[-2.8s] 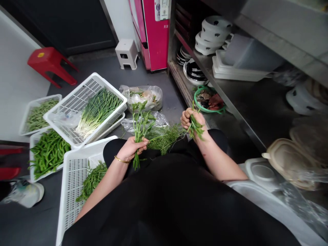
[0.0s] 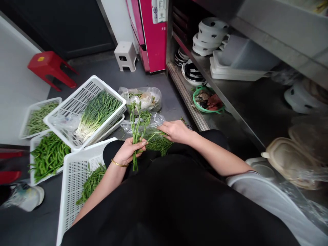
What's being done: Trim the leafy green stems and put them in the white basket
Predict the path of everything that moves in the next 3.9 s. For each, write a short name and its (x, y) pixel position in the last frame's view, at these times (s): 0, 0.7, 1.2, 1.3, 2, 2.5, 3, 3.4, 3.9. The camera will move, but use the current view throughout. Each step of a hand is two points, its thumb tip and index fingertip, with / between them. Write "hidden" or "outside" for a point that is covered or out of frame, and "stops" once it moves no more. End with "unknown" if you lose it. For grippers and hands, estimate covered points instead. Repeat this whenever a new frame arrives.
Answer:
handful of short leafy green sprigs: (180, 127) (161, 143) (160, 144) (160, 145) (159, 147) (171, 139) (155, 143) (170, 165) (158, 147)
left hand: (147, 143)/(147, 144) (151, 143)/(153, 140) (148, 143)/(149, 145) (149, 143)/(149, 145) (150, 143)/(149, 144) (147, 143)/(147, 144) (151, 143)/(149, 144) (143, 140)/(142, 141) (146, 141)/(146, 142)
right hand: (164, 134)/(159, 131) (160, 135)/(158, 133) (165, 137)/(164, 137) (162, 140)/(163, 140) (154, 143)/(155, 142) (167, 126)/(167, 129) (148, 134)/(147, 132) (159, 163)/(156, 165) (153, 139)/(150, 136)

